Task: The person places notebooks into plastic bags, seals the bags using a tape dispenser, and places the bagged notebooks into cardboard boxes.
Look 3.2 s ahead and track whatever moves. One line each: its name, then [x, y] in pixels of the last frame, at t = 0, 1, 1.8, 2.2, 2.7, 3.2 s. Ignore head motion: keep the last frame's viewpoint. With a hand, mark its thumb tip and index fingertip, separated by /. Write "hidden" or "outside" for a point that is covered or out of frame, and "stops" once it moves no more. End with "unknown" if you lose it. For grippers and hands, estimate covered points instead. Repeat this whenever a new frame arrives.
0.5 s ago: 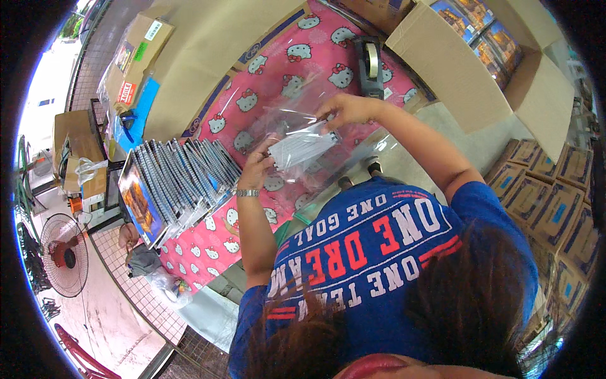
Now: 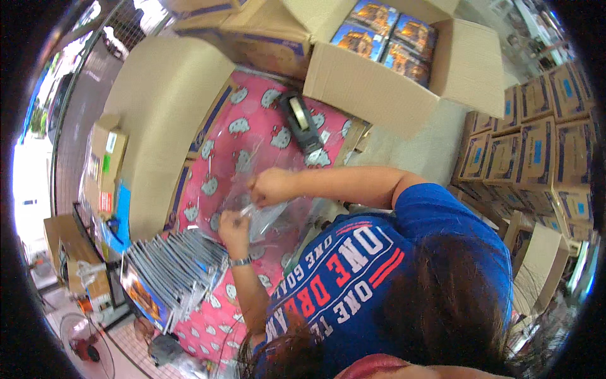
spiral notebooks in clear plastic bag: [266, 214] [265, 211] [266, 211] [265, 212] [326, 65] [360, 37]
left hand: [247, 217]/[241, 212] [254, 223]/[246, 225] [247, 213]/[243, 209] [242, 213]/[247, 211] [224, 208]/[226, 198] [253, 243]/[251, 241]
right hand: [263, 209]/[259, 203] [306, 143]/[307, 141] [243, 198]/[250, 191] [293, 198]/[276, 185] [364, 34]/[371, 31] [379, 14]/[386, 21]

